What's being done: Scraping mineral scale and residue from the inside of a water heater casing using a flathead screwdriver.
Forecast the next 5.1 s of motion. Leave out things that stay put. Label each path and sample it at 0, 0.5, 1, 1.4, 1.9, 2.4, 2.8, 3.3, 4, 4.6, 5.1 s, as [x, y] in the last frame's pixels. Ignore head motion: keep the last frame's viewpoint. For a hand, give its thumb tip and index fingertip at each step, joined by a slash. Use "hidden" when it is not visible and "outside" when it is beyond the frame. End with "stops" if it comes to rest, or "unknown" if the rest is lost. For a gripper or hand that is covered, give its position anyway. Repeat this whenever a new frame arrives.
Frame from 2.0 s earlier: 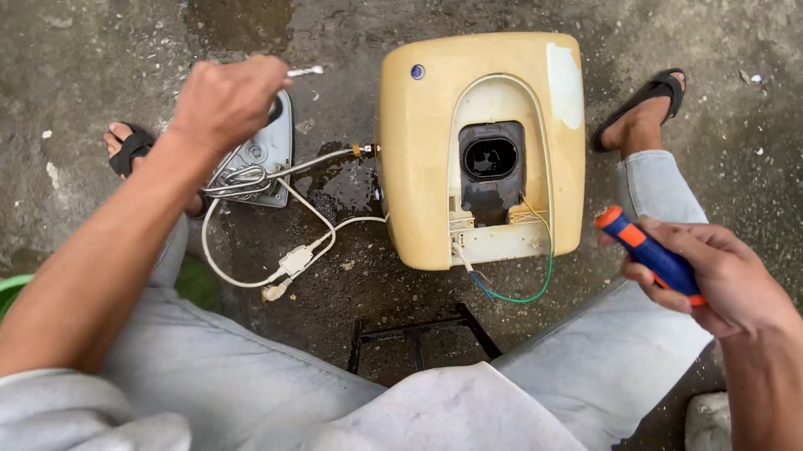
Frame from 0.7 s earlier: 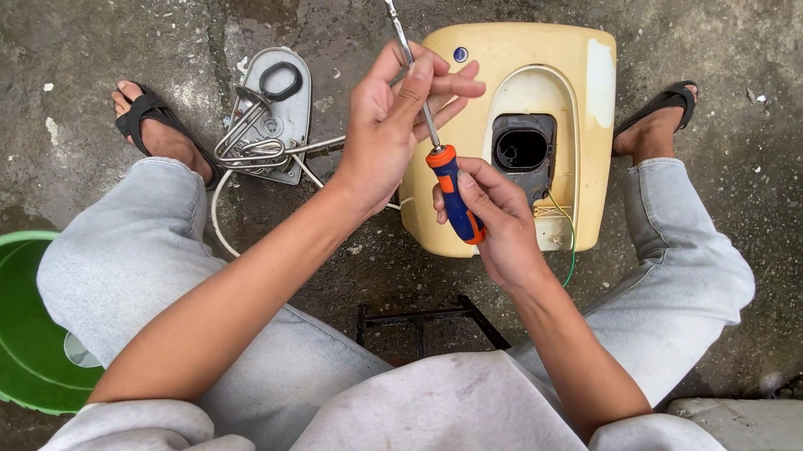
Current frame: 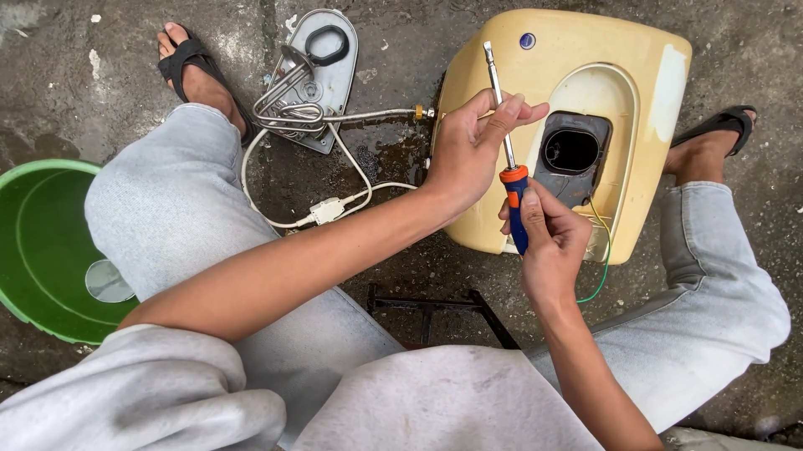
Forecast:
blue and orange flathead screwdriver: [513, 175] [521, 191] [541, 240] [550, 236] [535, 212] [535, 209] [530, 211] [527, 213] [512, 211] [532, 220] [534, 222]
left hand: [513, 99]/[528, 116] [542, 130]/[552, 146] [558, 224]/[539, 209] [572, 258]/[550, 233] [531, 203]/[525, 206] [549, 217]/[536, 210] [546, 235]/[539, 210] [504, 242]/[532, 216] [510, 248]/[501, 216] [534, 256]/[519, 232] [539, 257]/[523, 237]
right hand: [531, 192]/[519, 175] [535, 204]/[516, 182] [554, 218]/[546, 209] [551, 212]/[531, 213] [528, 217]/[545, 193] [507, 218]/[531, 197] [511, 222]/[529, 200] [516, 212]/[532, 203] [497, 221]/[522, 202] [513, 227]/[537, 212] [514, 226]/[540, 211]

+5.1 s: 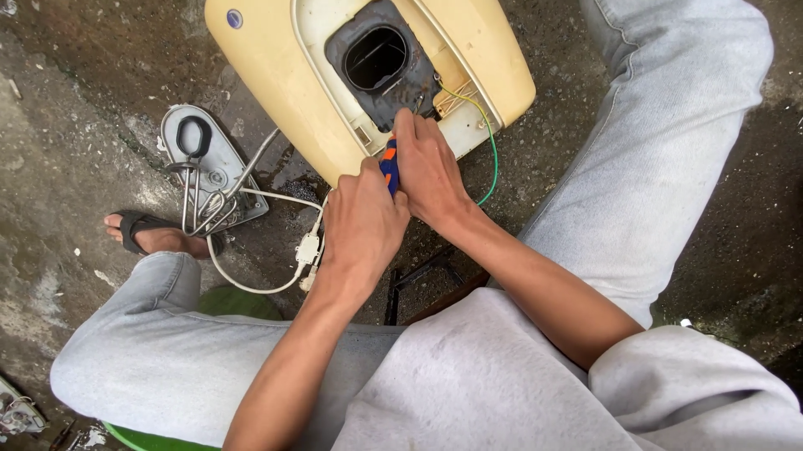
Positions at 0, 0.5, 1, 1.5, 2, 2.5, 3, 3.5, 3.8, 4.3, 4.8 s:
blue and orange flathead screwdriver: [390, 155] [390, 149] [389, 144] [391, 141] [379, 142] [390, 165] [406, 159] [400, 173] [397, 183] [401, 178] [433, 174]
left hand: [397, 196]/[378, 186] [396, 194]/[380, 187] [397, 185]/[381, 178] [399, 185]/[381, 178] [387, 180]/[367, 174] [391, 205]/[383, 200] [403, 197]/[405, 191] [399, 210]/[401, 203] [393, 228]/[395, 222] [406, 221]/[389, 207] [385, 199]/[367, 181]
right hand: [400, 162]/[398, 134] [396, 167]/[396, 131] [405, 148]/[397, 113] [409, 146]/[403, 118] [400, 142]/[396, 112] [413, 167]/[402, 133] [412, 164]/[412, 146] [410, 182]/[409, 165] [412, 186]/[409, 165] [416, 186]/[397, 152] [427, 162]/[423, 149]

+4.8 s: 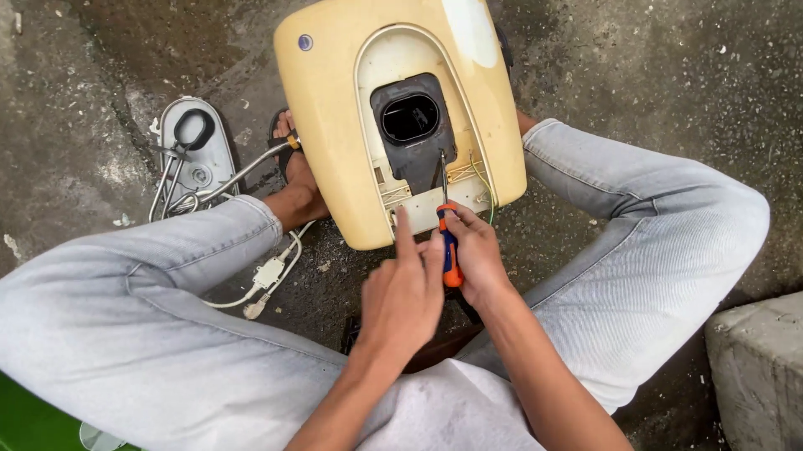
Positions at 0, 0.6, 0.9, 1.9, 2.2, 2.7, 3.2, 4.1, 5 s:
blue and orange flathead screwdriver: [448, 225] [432, 213] [432, 213] [434, 207] [434, 210] [429, 218] [434, 211] [430, 199] [433, 188]
left hand: [428, 232]/[398, 216] [365, 145]/[342, 103] [367, 143]/[345, 106] [368, 146]/[346, 109] [369, 144]/[345, 107] [369, 142]/[347, 104] [369, 139]/[347, 103] [372, 144]/[348, 108] [373, 144]/[350, 107]
right hand: [449, 213]/[442, 203] [436, 216]/[436, 188] [431, 210]/[432, 183] [437, 202]/[440, 176] [435, 208]/[438, 181] [431, 216]/[433, 190] [438, 211]/[440, 181] [430, 202]/[431, 175] [434, 188]/[441, 160]

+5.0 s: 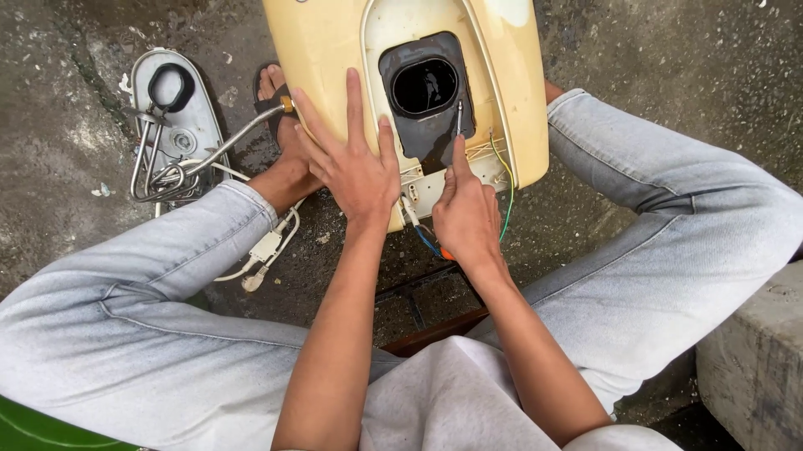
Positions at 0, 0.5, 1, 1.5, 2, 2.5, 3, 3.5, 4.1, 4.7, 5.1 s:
blue and orange flathead screwdriver: [454, 178] [455, 180] [461, 178] [465, 174] [460, 186] [466, 174] [466, 180] [473, 147] [477, 138] stops
left hand: [385, 120]/[359, 75] [383, 119]/[357, 75] [387, 123]/[360, 78] [385, 127]/[357, 79] [381, 129]/[353, 79] [385, 126]/[354, 77] [383, 123]/[356, 76] [385, 137]/[362, 95] [377, 116]/[351, 67] stops
right hand: [457, 180]/[465, 143] [457, 183]/[463, 147] [462, 181]/[468, 145] [465, 176]/[466, 143] [460, 190]/[462, 151] [467, 181]/[467, 140] [465, 187]/[467, 147] [475, 149]/[473, 108] [479, 137]/[469, 106] [480, 139]/[467, 102] [483, 139]/[470, 109]

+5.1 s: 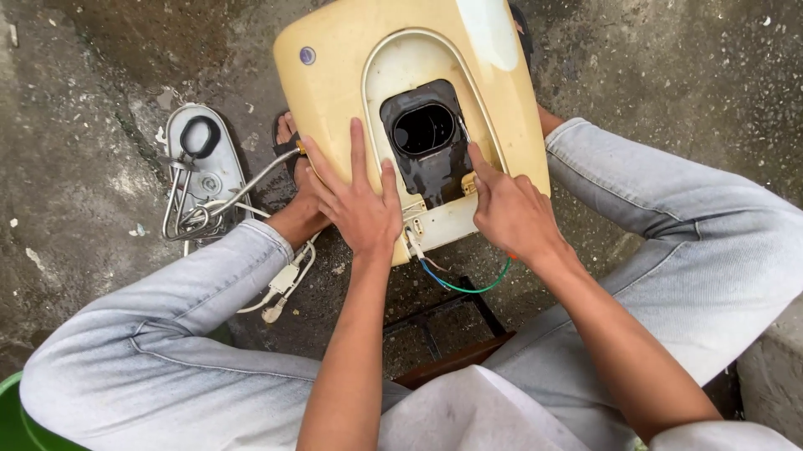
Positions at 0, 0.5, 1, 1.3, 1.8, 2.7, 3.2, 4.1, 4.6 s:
right hand: [487, 183]/[474, 153] [487, 185]/[474, 154] [480, 175]/[468, 143] [476, 181]/[467, 145] [480, 178]/[468, 145] [476, 165]/[464, 133] [482, 173]/[468, 143] [478, 175]/[465, 145] [475, 178]/[466, 148]

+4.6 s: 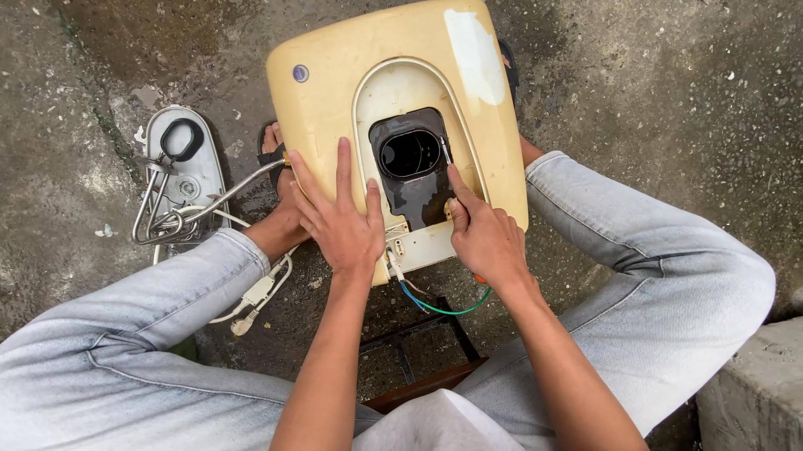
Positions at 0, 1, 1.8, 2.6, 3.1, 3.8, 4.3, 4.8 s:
blue and orange flathead screwdriver: [462, 207] [457, 186] [475, 184] [468, 170] [465, 170] [467, 171] [472, 164] [473, 162]
right hand: [459, 204]/[452, 173] [451, 186]/[448, 156] [463, 189]/[453, 165] [464, 180]/[452, 159] [459, 178]/[447, 157] [464, 177]/[446, 154] [469, 173]/[449, 150] [472, 170]/[450, 141]

